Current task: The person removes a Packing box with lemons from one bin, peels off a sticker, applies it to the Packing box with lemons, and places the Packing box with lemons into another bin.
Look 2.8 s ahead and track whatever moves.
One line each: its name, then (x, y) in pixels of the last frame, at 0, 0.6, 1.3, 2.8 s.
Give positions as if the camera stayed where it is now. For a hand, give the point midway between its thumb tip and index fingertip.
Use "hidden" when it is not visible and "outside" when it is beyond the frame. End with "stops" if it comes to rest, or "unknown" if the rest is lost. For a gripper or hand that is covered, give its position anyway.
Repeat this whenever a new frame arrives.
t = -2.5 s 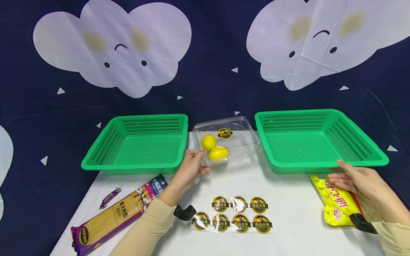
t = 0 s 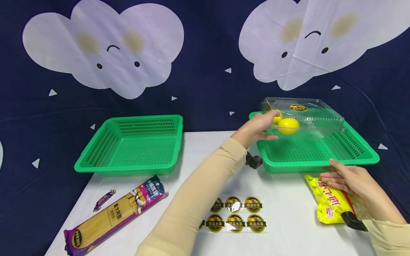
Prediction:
clear plastic box with lemons: (302, 118) (306, 134) (309, 139) (309, 142)
left hand: (275, 115) (284, 128) (278, 131) (289, 133)

